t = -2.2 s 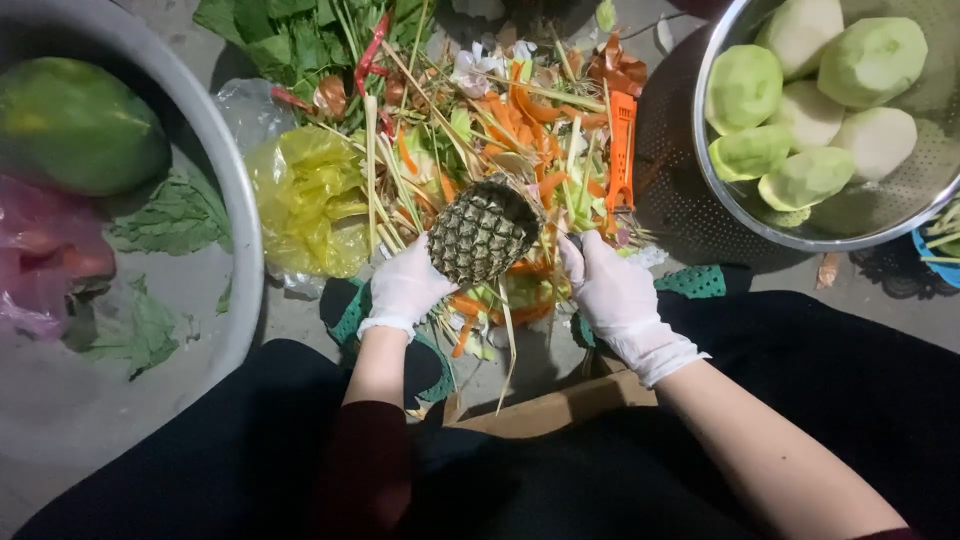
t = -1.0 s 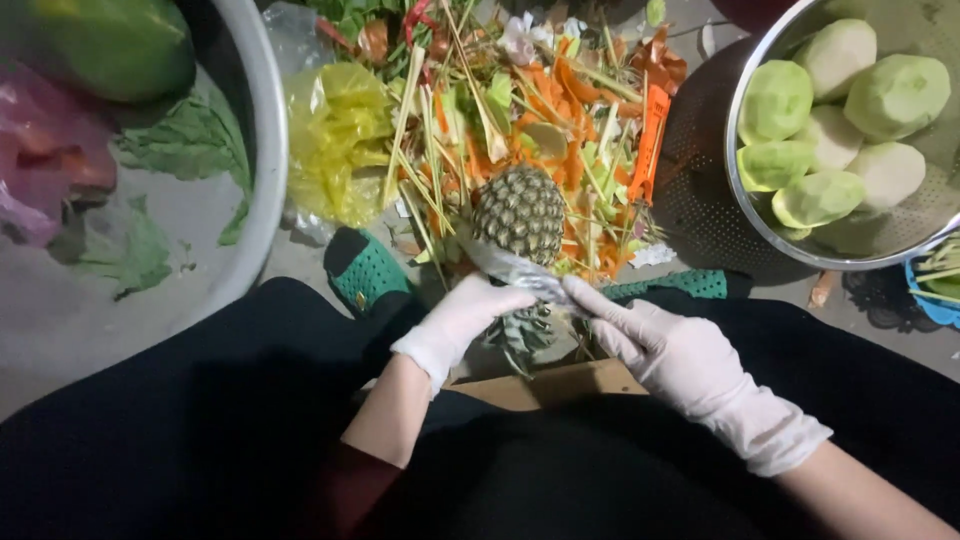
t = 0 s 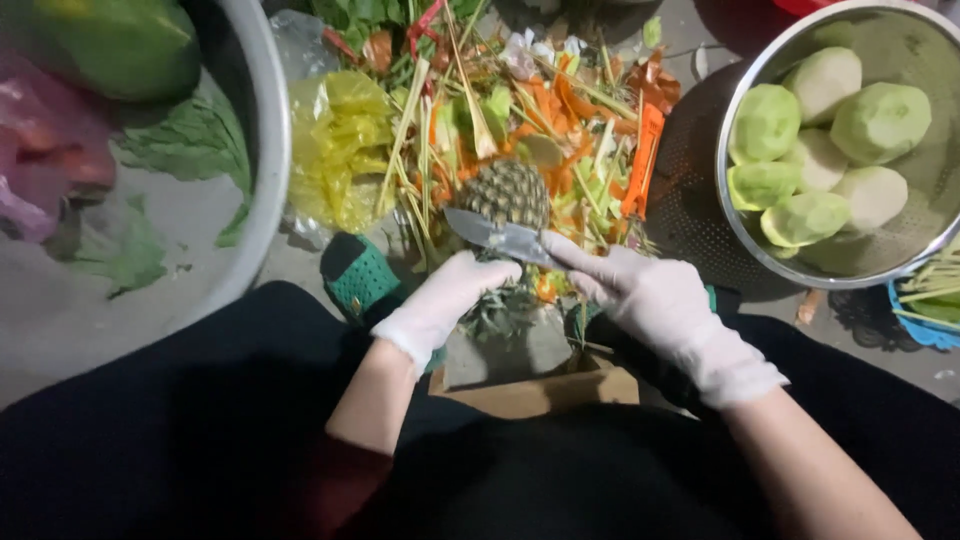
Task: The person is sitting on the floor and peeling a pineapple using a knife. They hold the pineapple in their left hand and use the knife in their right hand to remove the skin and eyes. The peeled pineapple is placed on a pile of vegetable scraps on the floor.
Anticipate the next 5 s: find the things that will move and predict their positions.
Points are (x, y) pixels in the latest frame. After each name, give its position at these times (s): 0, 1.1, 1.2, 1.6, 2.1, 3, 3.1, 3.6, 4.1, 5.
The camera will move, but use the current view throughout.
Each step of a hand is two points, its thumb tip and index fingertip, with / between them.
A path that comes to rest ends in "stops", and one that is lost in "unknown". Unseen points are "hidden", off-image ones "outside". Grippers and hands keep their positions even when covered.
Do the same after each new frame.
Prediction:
small pineapple with leafy crown: (502, 210) (535, 195) (541, 200) (542, 198) (516, 199) (511, 205) (511, 198) (501, 194) (507, 215) (506, 202)
kitchen knife: (510, 241) (541, 201) (520, 189) (535, 196) (524, 210) (547, 206) (528, 212) (529, 210) (541, 219) (523, 216)
left hand: (555, 270)/(501, 262) (544, 234)/(532, 195) (573, 249)/(571, 218) (548, 233)/(537, 212) (495, 218)/(481, 198) (522, 251)/(505, 221) (500, 230)/(486, 211) (483, 221)/(482, 211) (495, 240)/(489, 223) (491, 212)/(480, 204)
right hand: (582, 280)/(552, 243) (574, 269)/(564, 223) (563, 269)/(558, 233) (569, 262)/(559, 210) (563, 282)/(556, 245) (571, 256)/(562, 229) (565, 277)/(559, 247) (554, 269)/(546, 242) (561, 276)/(556, 247) (542, 280)/(542, 249)

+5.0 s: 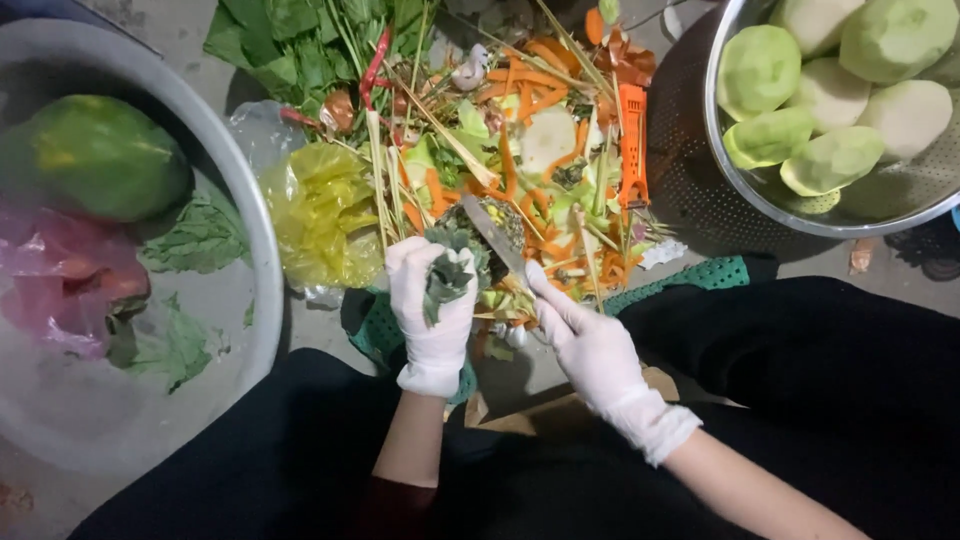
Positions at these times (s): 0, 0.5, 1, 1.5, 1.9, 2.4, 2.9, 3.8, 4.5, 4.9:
small pineapple with leafy crown: (474, 243) (475, 234) (470, 219) (477, 230) (472, 227) (478, 234) (479, 235) (475, 249) (478, 259) (483, 268)
kitchen knife: (502, 245) (506, 243) (491, 244) (516, 227) (503, 245) (542, 237) (507, 231) (504, 229) (516, 245) (536, 251)
left hand: (463, 255)/(446, 253) (460, 240)/(444, 241) (455, 229)/(434, 222) (475, 248)/(463, 245) (435, 230)/(424, 232) (458, 241)/(453, 243) (474, 242)/(463, 247) (484, 261)/(458, 251) (459, 256)/(449, 254) (462, 270)/(442, 252)
right hand: (535, 305)/(530, 272) (537, 308)/(533, 271) (534, 320)/(528, 278) (542, 273)/(534, 242) (546, 319)/(543, 283) (565, 275)/(556, 256) (536, 293)/(532, 262) (527, 275)/(522, 243) (537, 301)/(533, 269) (543, 273)/(539, 259)

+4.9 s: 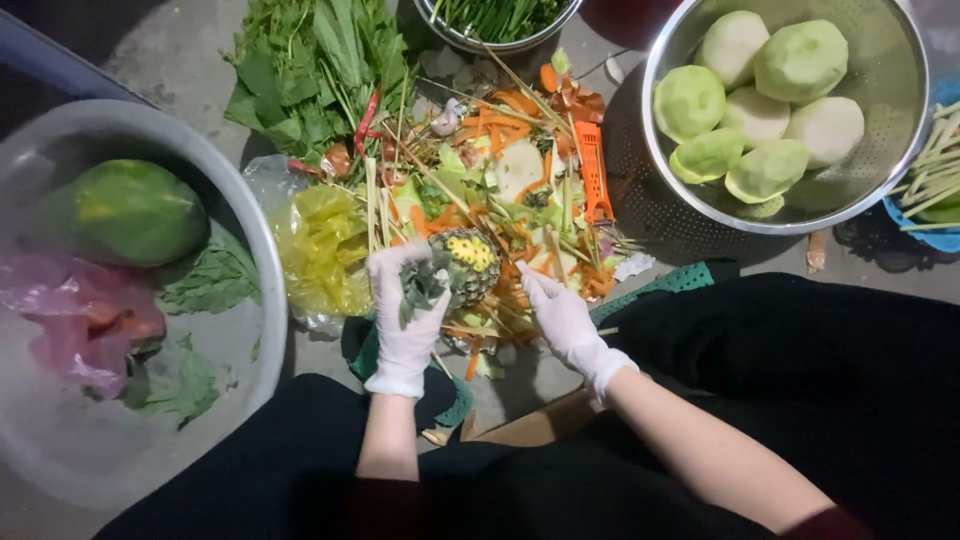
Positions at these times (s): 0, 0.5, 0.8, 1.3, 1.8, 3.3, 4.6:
small pineapple with leafy crown: (458, 267) (446, 255) (450, 257) (445, 261) (466, 271) (445, 251) (425, 254)
kitchen knife: (511, 261) (481, 250) (491, 253) (496, 253) (496, 232) (478, 239) (459, 250)
left hand: (441, 272)/(421, 253) (433, 253)/(401, 231) (442, 254)/(420, 250) (434, 266)/(410, 253) (471, 296)/(465, 281) (435, 252)/(412, 243) (398, 244)/(372, 248)
right hand: (518, 279)/(516, 269) (500, 295)/(497, 273) (508, 292)/(506, 274) (505, 296)/(504, 280) (509, 260)/(508, 252) (485, 269)/(485, 252) (475, 293)/(474, 266)

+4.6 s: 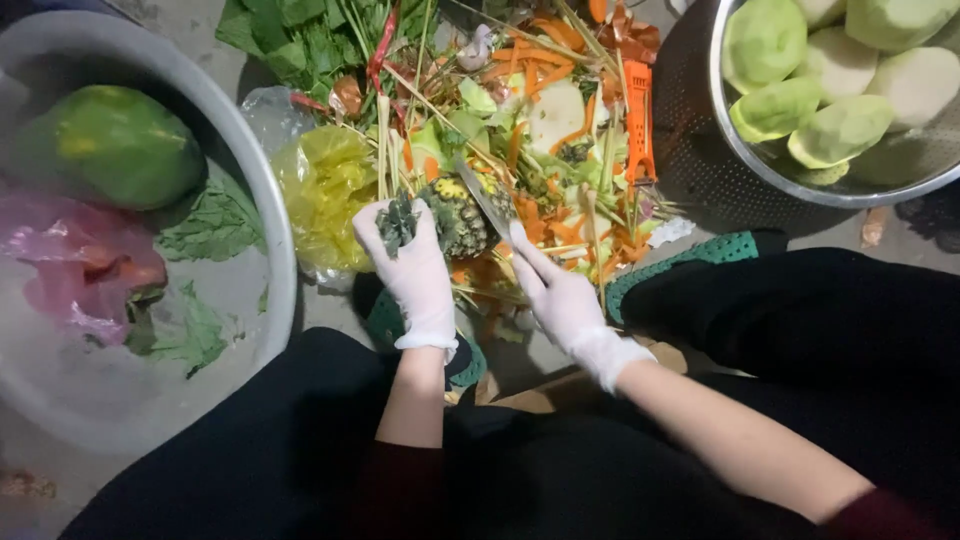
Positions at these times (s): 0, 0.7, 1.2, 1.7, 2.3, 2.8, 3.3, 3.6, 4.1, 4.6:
small pineapple with leafy crown: (454, 218) (451, 216) (463, 223) (464, 222) (451, 223) (446, 211) (455, 221) (457, 223) (445, 226) (470, 230)
kitchen knife: (492, 214) (493, 225) (496, 201) (503, 198) (513, 226) (502, 211) (518, 217) (512, 196) (492, 212) (509, 243)
left hand: (424, 204)/(396, 208) (402, 209)/(375, 215) (427, 215)/(397, 216) (430, 212)/(400, 213) (388, 218)/(356, 222) (397, 204)/(368, 202) (401, 220)/(371, 210) (400, 227)/(372, 218) (405, 213)/(366, 204) (451, 235)/(425, 221)
right hand: (508, 263)/(507, 232) (519, 281)/(520, 256) (521, 252)/(520, 226) (523, 238)/(524, 223) (524, 248)/(530, 251) (520, 249)/(536, 266) (527, 238)/(540, 248) (527, 241)/(524, 218) (522, 244)/(531, 251) (530, 285)/(559, 296)

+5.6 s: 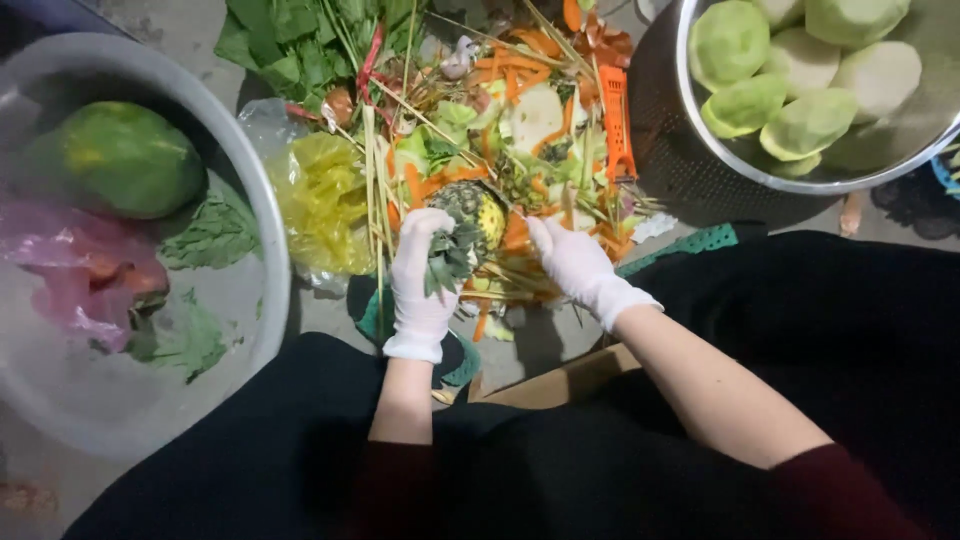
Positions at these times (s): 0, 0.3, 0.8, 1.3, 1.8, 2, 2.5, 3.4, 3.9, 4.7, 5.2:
small pineapple with leafy crown: (465, 222) (448, 213) (460, 200) (448, 193) (450, 185) (446, 186) (448, 184) (450, 193) (462, 195) (441, 199) (446, 202)
kitchen knife: (510, 207) (503, 224) (519, 208) (504, 224) (501, 220) (513, 223) (515, 223) (494, 194) (505, 205) (482, 201) (489, 200)
left hand: (458, 239)/(454, 227) (434, 218)/(406, 212) (455, 215)/(432, 207) (444, 203)/(422, 192) (440, 198)/(418, 182) (441, 197)/(417, 180) (448, 201)/(413, 185) (438, 198)/(431, 185) (449, 201)/(427, 199) (411, 211)/(378, 196) (410, 212)/(383, 201)
right hand: (529, 223)/(539, 233) (515, 250)/(524, 259) (525, 225)/(545, 244) (515, 254)/(526, 260) (515, 254)/(526, 263) (524, 245)/(532, 255) (509, 246)/(525, 265) (496, 222)/(513, 232) (515, 220)/(523, 241) (494, 233)/(511, 244) (505, 221)/(522, 235)

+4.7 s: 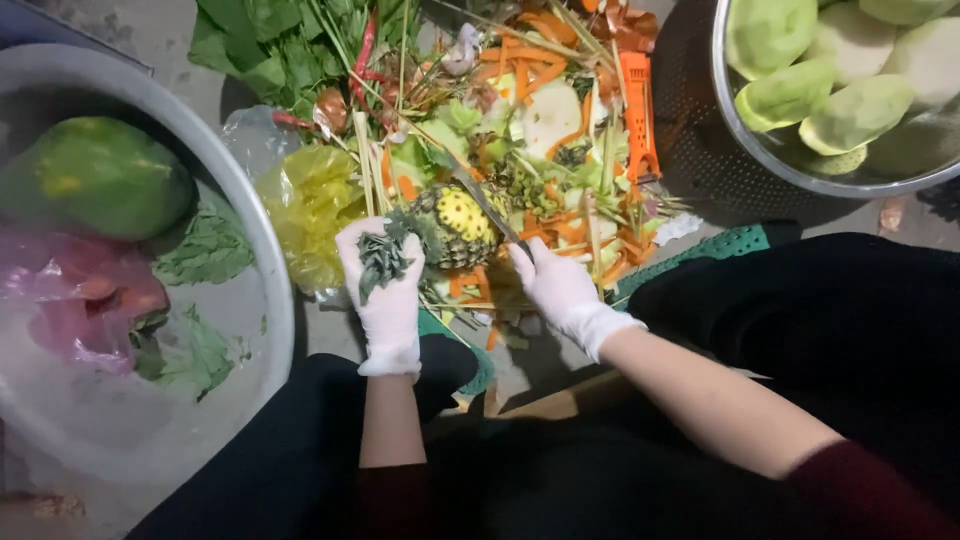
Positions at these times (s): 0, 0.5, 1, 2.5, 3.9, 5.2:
small pineapple with leafy crown: (450, 226) (455, 230) (462, 242) (479, 235) (473, 249) (467, 225)
kitchen knife: (492, 213) (499, 212) (523, 189) (528, 252) (518, 226) (505, 208)
left hand: (417, 240)/(381, 229) (417, 241)/(387, 236) (441, 259)/(364, 239) (480, 248)/(459, 226) (482, 251)/(471, 242) (486, 247)/(476, 231)
right hand: (506, 250)/(524, 255) (517, 237)/(535, 246) (539, 217)/(534, 222) (555, 292)/(577, 291) (543, 274)/(570, 283) (523, 258)/(552, 264)

